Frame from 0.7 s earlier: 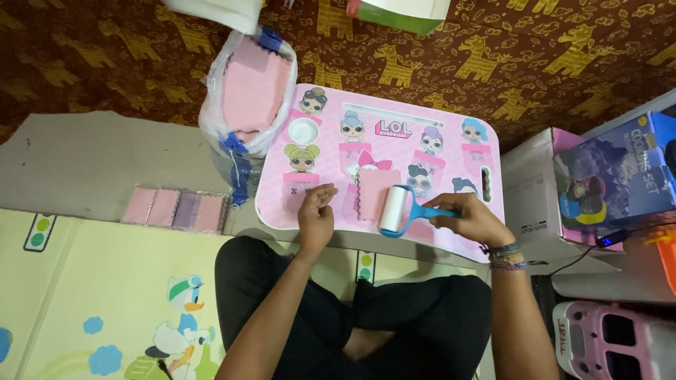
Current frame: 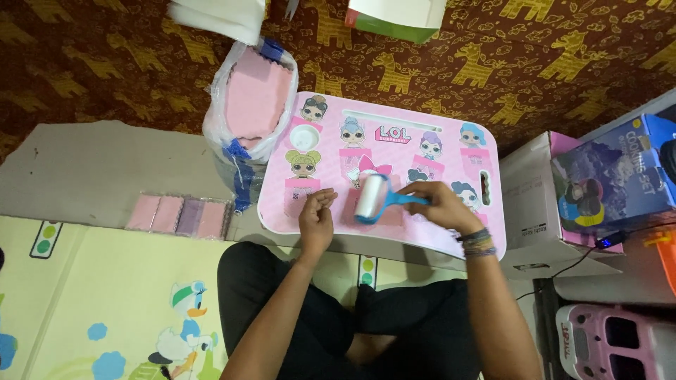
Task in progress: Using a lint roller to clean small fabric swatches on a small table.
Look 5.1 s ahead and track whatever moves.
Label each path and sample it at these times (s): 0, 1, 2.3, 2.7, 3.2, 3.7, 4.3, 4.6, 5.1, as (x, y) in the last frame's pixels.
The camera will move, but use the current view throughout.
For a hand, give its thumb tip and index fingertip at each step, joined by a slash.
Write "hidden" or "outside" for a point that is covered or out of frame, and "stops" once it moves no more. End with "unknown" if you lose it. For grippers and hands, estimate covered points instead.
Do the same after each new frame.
blue-handled lint roller: (384, 198) (373, 178) (411, 9) (398, 39) (391, 38) stops
pink fabric swatch with zigzag edges: (383, 205) (383, 205) (383, 205) (383, 205) (378, 204) (379, 224) (382, 215) stops
left hand: (324, 210)/(331, 197) (328, 211)/(334, 196) (334, 215)/(344, 202) (333, 214)/(339, 202) (334, 218)/(340, 203) (350, 244)/(374, 220) (364, 227)/(368, 206) (365, 216)/(365, 196) (367, 213)/(363, 190)
right hand: (404, 207)/(395, 193) (387, 190)/(383, 179) (400, 61)/(413, 25) (414, 60)/(394, 66) (379, 254)/(389, 199) (401, 247)/(388, 233) (400, 230)/(401, 225) (401, 219)/(407, 213) (401, 213)/(407, 209)

